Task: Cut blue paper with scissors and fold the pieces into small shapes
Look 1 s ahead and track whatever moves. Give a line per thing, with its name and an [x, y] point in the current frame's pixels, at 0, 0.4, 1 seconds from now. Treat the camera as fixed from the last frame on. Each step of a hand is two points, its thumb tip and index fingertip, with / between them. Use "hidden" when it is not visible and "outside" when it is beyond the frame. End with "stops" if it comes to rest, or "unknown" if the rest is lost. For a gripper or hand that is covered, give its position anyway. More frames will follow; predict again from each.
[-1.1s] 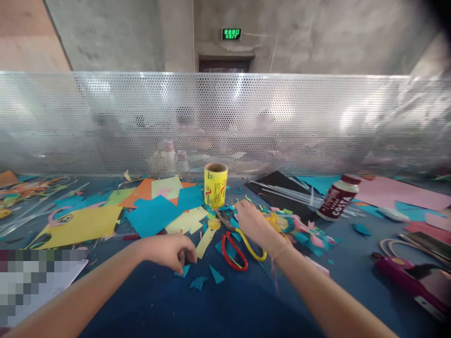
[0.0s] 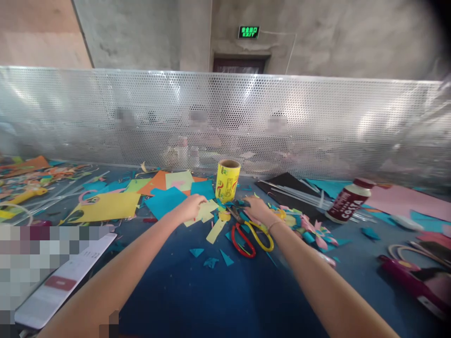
left hand: [200, 206]/[207, 204] [228, 207]/[226, 208] [214, 209]/[213, 212]
right hand: [248, 206]/[243, 201] [245, 200]/[241, 200] [225, 230]/[221, 229]

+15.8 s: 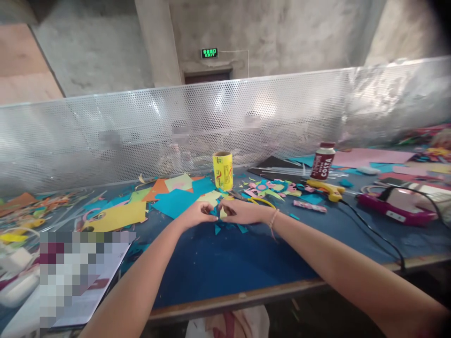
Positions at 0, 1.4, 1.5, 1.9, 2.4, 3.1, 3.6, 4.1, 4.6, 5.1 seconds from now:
small folded blue paper piece: [217, 208] [215, 212] [213, 213] [211, 201] [216, 198] [214, 195] [215, 196] stops
left hand: [220, 220]/[213, 215] [217, 229]/[213, 220] [216, 223]/[212, 213] [216, 206]/[210, 195] [223, 207]/[216, 199] [216, 198]/[213, 198] stops
right hand: [225, 221]/[221, 215] [223, 207]/[217, 204] [223, 208]/[218, 204] [221, 207]/[214, 207] [216, 197]/[220, 203] [217, 199]/[217, 199] [222, 197]/[218, 200] [223, 199]/[218, 201] stops

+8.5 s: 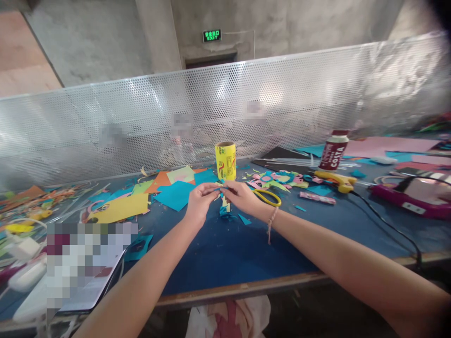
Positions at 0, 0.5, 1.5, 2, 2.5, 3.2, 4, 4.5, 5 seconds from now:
blue paper sheet: [173, 194] [173, 194] [173, 194] [173, 194] [173, 194] [173, 194] [176, 192] [175, 189] [177, 162]
small folded blue paper piece: [221, 189] [220, 190] [218, 201] [219, 201] [223, 216] [219, 220] stops
left hand: [222, 191]/[217, 186] [221, 192]/[219, 188] [215, 202]/[217, 206] [218, 202]/[217, 206] [213, 209]/[211, 213] [192, 193]/[193, 195] [184, 201]/[187, 190] [176, 199]/[181, 187] [176, 175]/[172, 171]
right hand: [221, 190]/[225, 197] [219, 190]/[224, 198] [226, 206]/[223, 208] [225, 205]/[220, 204] [224, 223]/[219, 218] [224, 197]/[225, 204] [238, 184]/[235, 185] [250, 188]/[252, 190] [254, 197]/[254, 188]

